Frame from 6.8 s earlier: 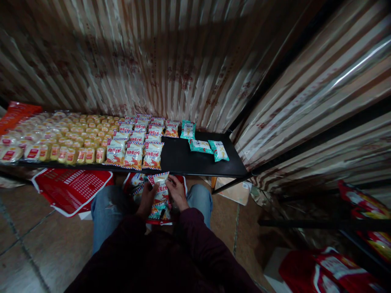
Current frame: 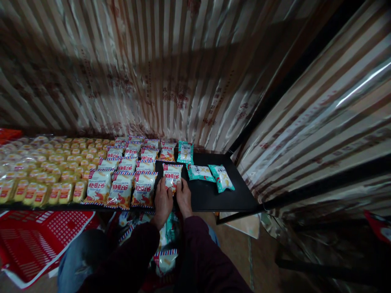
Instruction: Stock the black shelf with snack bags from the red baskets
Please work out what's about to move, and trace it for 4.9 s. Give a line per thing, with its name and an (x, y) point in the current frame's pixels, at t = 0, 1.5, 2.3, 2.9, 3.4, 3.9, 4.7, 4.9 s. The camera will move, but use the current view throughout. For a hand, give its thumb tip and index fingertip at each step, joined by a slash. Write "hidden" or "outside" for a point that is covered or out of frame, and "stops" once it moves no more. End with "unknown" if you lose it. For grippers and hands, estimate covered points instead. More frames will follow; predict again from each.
white snack bag with striped edges: (172, 177) (168, 159) stops
white snack bag with striped edges: (166, 261) (166, 261) (166, 261) (166, 261) (166, 261) (166, 261) (159, 256) (155, 247)
left hand: (168, 188)/(165, 177) (165, 177)/(166, 168) (165, 178)/(166, 168) (168, 179)/(168, 170) (169, 195)/(171, 186) (165, 230)/(169, 215) (158, 261)/(158, 252) (151, 243)/(151, 241)
right hand: (179, 181)/(179, 178) (172, 166)/(175, 160) (170, 162)/(174, 157) (173, 171)/(177, 165) (173, 186)/(172, 179) (168, 221)/(161, 212) (166, 236)/(162, 232) (162, 238)/(158, 234)

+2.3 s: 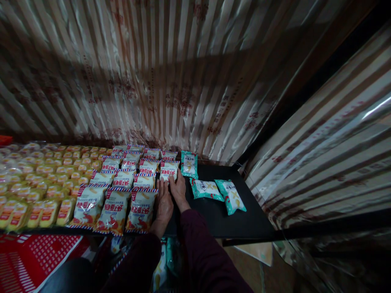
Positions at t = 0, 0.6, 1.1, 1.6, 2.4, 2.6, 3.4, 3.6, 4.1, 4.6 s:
white snack bag with striped edges: outside outside outside outside outside (151, 281) (151, 290) (151, 284) (152, 276) (153, 278)
left hand: (165, 194)/(167, 182) (169, 196)/(169, 185) (169, 216)/(172, 205) (164, 264)/(169, 243) outside/(155, 292) (146, 283)/(146, 277) (145, 279)/(144, 282) (138, 276)/(142, 265) (141, 278)/(142, 267) (133, 284)/(144, 271)
right hand: (172, 175)/(176, 169) (175, 187)/(179, 179) (175, 205)/(173, 196) (168, 253)/(160, 240) (165, 271)/(160, 265) (160, 277)/(156, 268) (154, 291)/(151, 282) (156, 291)/(151, 284) (158, 281)/(155, 287) (161, 280)/(157, 290)

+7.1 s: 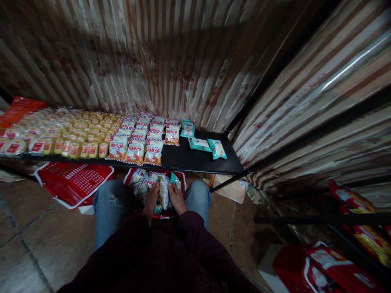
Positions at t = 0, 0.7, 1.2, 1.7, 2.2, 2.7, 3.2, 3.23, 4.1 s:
white snack bag with striped edges: (164, 192) (171, 187) (172, 180) (176, 170) (178, 156) (177, 146) (176, 142) (176, 142) (174, 139)
left hand: (160, 185)/(162, 183) (164, 187)/(163, 186) (169, 186)/(167, 183) (171, 176)/(170, 172) (173, 167)/(171, 158) (173, 158)/(171, 149) (172, 154)/(170, 145) stops
right hand: (169, 184)/(165, 183) (175, 182)/(173, 179) (176, 180)/(175, 175) (181, 170)/(179, 168) (183, 156)/(181, 156) (180, 148)/(182, 144) (179, 144)/(182, 141) (179, 144)/(182, 140) (176, 141)/(179, 137)

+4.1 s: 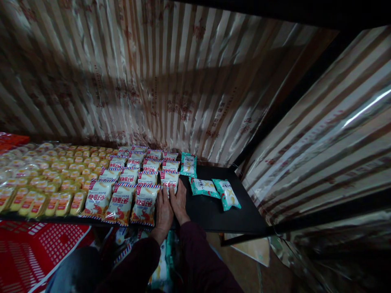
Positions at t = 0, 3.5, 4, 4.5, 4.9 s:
white snack bag with striped edges: (169, 181) (164, 191) stops
white snack bag with striped edges: hidden (153, 257) (154, 261) (148, 263) (147, 264)
left hand: (166, 201)/(165, 187) (147, 264)/(149, 251) (151, 261)/(151, 256) (145, 260)/(146, 256) (139, 257)/(143, 259)
right hand: (171, 186)/(176, 179) (158, 248)/(158, 240) (163, 246)/(157, 238) (156, 248)/(153, 243) (157, 248)/(152, 253)

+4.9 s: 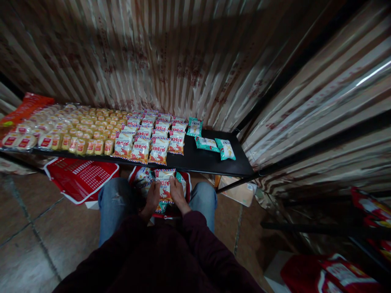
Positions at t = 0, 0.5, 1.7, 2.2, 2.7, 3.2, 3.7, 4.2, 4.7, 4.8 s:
right hand: (172, 177)/(167, 182) (171, 179)/(168, 187) (171, 179)/(168, 183) (170, 182)/(170, 179) (169, 182)/(167, 180) (174, 181)/(170, 185) (175, 182)/(175, 180) (173, 184)/(171, 182) stops

